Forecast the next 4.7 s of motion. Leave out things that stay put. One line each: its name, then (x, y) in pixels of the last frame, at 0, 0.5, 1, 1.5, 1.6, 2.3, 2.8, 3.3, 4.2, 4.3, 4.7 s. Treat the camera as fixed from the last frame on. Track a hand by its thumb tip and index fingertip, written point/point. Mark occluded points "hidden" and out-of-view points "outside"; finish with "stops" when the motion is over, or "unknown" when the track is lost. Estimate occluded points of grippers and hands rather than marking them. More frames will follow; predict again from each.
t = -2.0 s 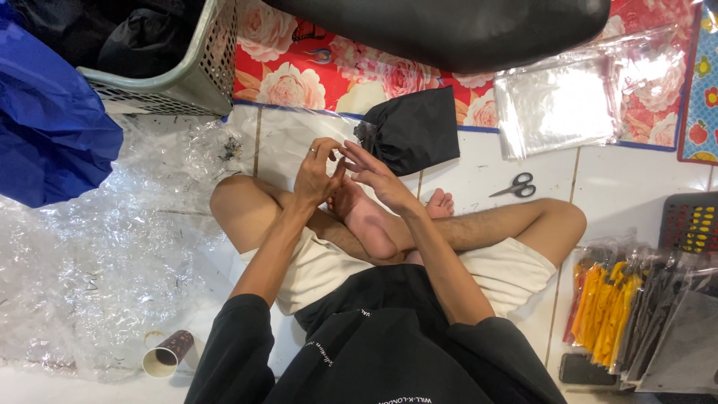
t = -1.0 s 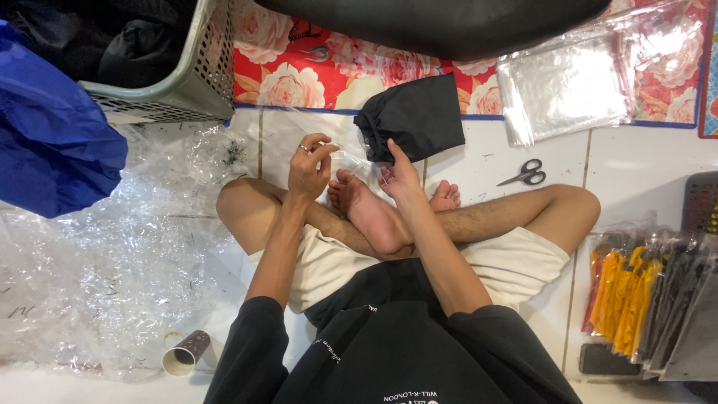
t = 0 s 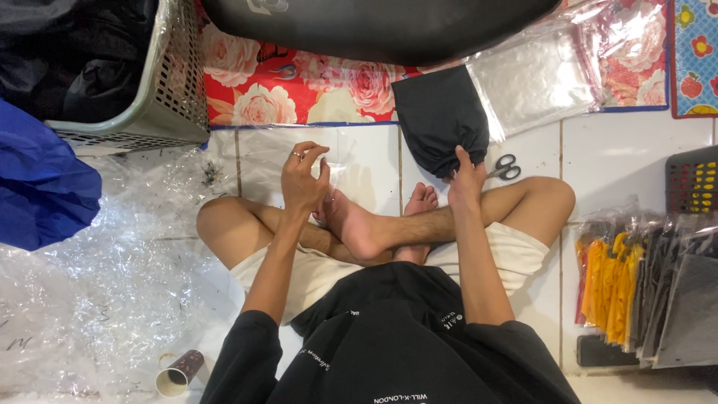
folded black fabric cover: (442, 119) (444, 126) (420, 172) (418, 196) (414, 196) (422, 179) (416, 169) (414, 170) (458, 145) (459, 144) (412, 197)
clear plastic bag: (301, 157) (303, 160) (298, 163) (298, 163) (298, 163) (298, 163) (281, 161) (277, 160) (329, 109) (332, 110) (322, 127)
left hand: (322, 159)/(327, 150) (378, 177)/(383, 171) (360, 171)/(362, 153) (385, 198)/(382, 165) (382, 199)/(380, 167) (345, 167)/(349, 156) (320, 172)/(322, 160) (315, 173)/(318, 168) (356, 143)/(364, 145) (352, 148)/(359, 148) (344, 147)/(357, 147)
right hand: (454, 143)/(467, 144) (454, 143)/(469, 148) (452, 187)/(448, 166) (448, 193)/(443, 173) (446, 194)/(439, 175) (451, 191)/(452, 164) (446, 190)/(454, 161) (443, 190)/(450, 161) (477, 178)/(475, 159) (478, 177)/(475, 158) (442, 198)/(444, 168)

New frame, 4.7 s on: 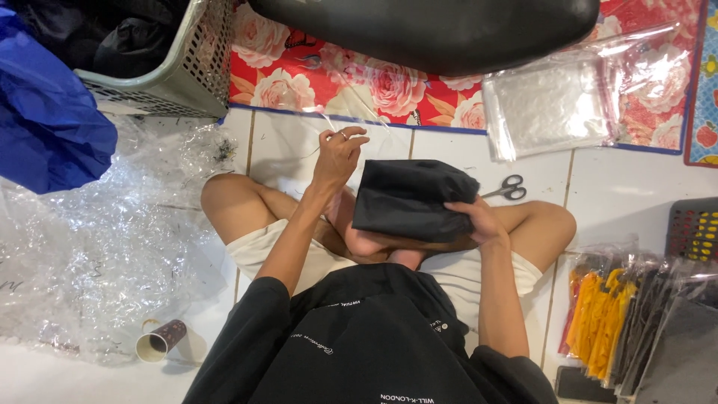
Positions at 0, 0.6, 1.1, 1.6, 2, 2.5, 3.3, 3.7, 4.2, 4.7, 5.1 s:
folded black fabric cover: (414, 200) (415, 160) (403, 171) (405, 164) (393, 168) (385, 171) (376, 169) (374, 174) (372, 173) (369, 173) (372, 167)
clear plastic bag: (337, 118) (334, 115) (339, 103) (345, 102) (336, 101) (324, 104) (311, 104) (305, 110) (301, 106) (311, 114) (315, 119)
left hand: (356, 142)/(368, 143) (358, 164)/(370, 140) (359, 153)/(380, 130) (349, 155)/(362, 137) (337, 147)/(340, 139) (337, 150)/(338, 138) (339, 138)/(332, 135) (337, 142)/(331, 142) (306, 151)/(336, 134) (328, 181)/(324, 180) (329, 184)/(327, 185)
right hand: (443, 205)/(450, 177) (435, 177)/(443, 169) (427, 193)/(428, 182) (417, 183)/(422, 179) (408, 186)/(414, 181) (395, 188)/(410, 181) (394, 189)/(405, 176) (393, 177)/(409, 173) (404, 183)/(410, 186) (398, 182)/(407, 175) (396, 181)/(414, 173)

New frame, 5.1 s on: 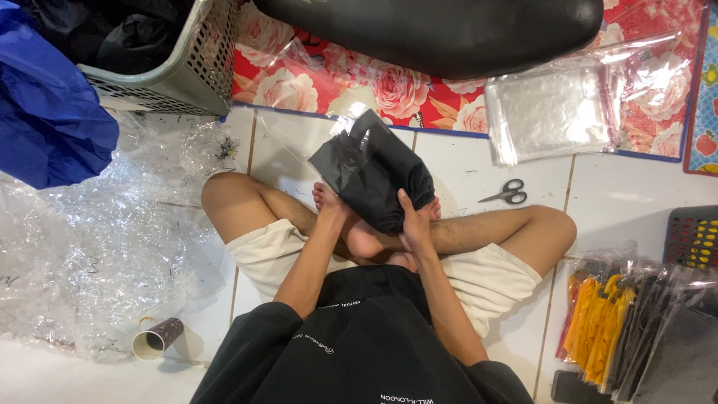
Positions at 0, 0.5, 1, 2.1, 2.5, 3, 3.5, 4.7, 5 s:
folded black fabric cover: (372, 171) (377, 171) (374, 170) (396, 171) (379, 165) (386, 171) (388, 177) (369, 175) (370, 170)
clear plastic bag: (316, 121) (331, 128) (332, 126) (362, 128) (352, 119) (350, 130) (344, 136) (335, 151) (338, 135)
left hand: (328, 187)/(327, 187) (334, 177)/(319, 184) (335, 168)/(334, 182) (370, 152)/(350, 151) (371, 148)/(354, 145) (374, 167)/(320, 154) (379, 155)/(382, 151) (314, 148)/(344, 136) (313, 153)/(347, 137)
right hand: (397, 186)/(414, 179) (401, 188)/(412, 178) (390, 196)/(405, 178) (414, 195)/(418, 177) (389, 198)/(402, 193) (396, 161)/(416, 180) (397, 176)/(411, 186) (399, 191)/(399, 187) (380, 185)/(408, 189)

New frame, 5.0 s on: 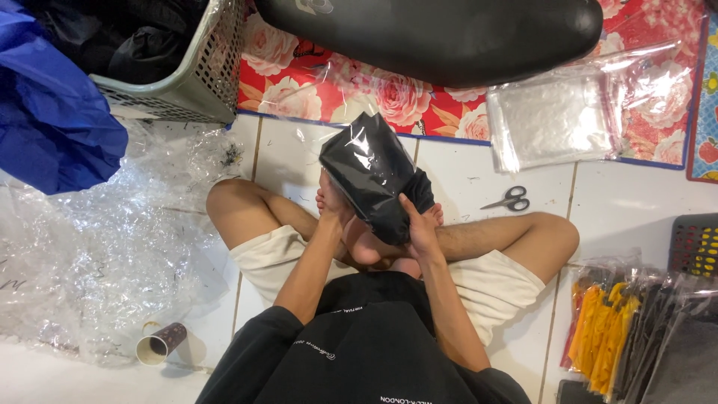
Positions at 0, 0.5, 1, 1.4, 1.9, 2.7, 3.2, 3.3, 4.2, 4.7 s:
folded black fabric cover: (374, 175) (375, 191) (397, 207) (410, 204) (416, 195) (385, 182) (378, 178) (379, 178) (395, 162) (420, 160)
clear plastic bag: (342, 140) (341, 171) (347, 186) (360, 174) (371, 173) (343, 165) (339, 159) (345, 160) (377, 126) (405, 129)
left hand: (317, 158)/(351, 142) (304, 148)/(348, 125) (330, 112)/(332, 114) (317, 103)/(320, 105) (307, 122)/(303, 133) (349, 152)/(356, 160) (344, 183)/(340, 186) (340, 189)/(336, 191) (337, 168)/(347, 167) (387, 199)/(383, 196)
right hand: (383, 189)/(411, 194) (403, 203)/(397, 205) (427, 216)/(438, 194) (442, 218)/(453, 195) (448, 215)/(458, 197) (437, 187)/(440, 177) (433, 194)/(431, 193) (433, 188)/(428, 187) (405, 192)/(436, 174) (420, 184)/(451, 178)

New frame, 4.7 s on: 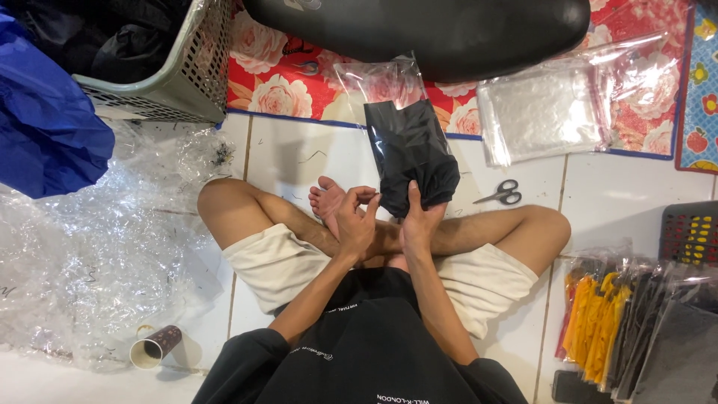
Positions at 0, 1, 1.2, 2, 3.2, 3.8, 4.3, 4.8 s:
folded black fabric cover: (411, 155) (387, 146) (383, 146) (364, 160) (369, 179) (363, 171) stops
clear plastic bag: (395, 123) (386, 127) (384, 133) (363, 155) (365, 174) (359, 169) (363, 170) (365, 172)
left hand: (378, 194)/(374, 191) (410, 172)/(411, 165) (415, 193)/(417, 180) (350, 149)/(343, 146) (327, 145)/(320, 154) (288, 159)/(311, 137) (301, 166)/(326, 147) (300, 170)/(327, 148)
right hand: (410, 179)/(441, 172) (399, 197)/(402, 193) (395, 203)/(403, 195) (391, 186)/(392, 180) (400, 192)/(397, 184) (398, 191)/(398, 172) (399, 191)/(395, 181) (396, 189)/(395, 180)

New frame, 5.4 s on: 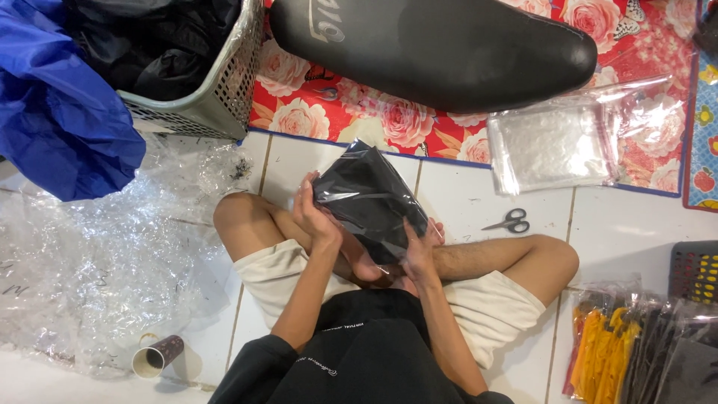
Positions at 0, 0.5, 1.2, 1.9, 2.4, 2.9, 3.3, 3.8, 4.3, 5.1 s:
folded black fabric cover: (369, 201) (373, 214) (370, 219) (380, 202) (371, 206) (362, 204) (375, 194) stops
clear plastic bag: (369, 203) (374, 217) (372, 222) (383, 207) (373, 209) (366, 210) (377, 201) stops
left hand: (306, 182)/(308, 174) (349, 211)/(343, 185) (336, 176)/(332, 175) (322, 180)/(326, 186) (299, 168)/(328, 155) (310, 174)/(335, 169) (355, 180)/(339, 174) (331, 173)/(324, 186) (371, 186)/(355, 187) (377, 190)/(362, 188)
right hand: (397, 208)/(399, 206) (403, 223)/(405, 213) (394, 234)/(397, 215) (412, 214)/(415, 206) (389, 206)/(429, 204) (392, 218)/(411, 214) (389, 194)/(426, 202) (402, 216)/(429, 222) (397, 214)/(405, 204) (414, 224)/(407, 201)

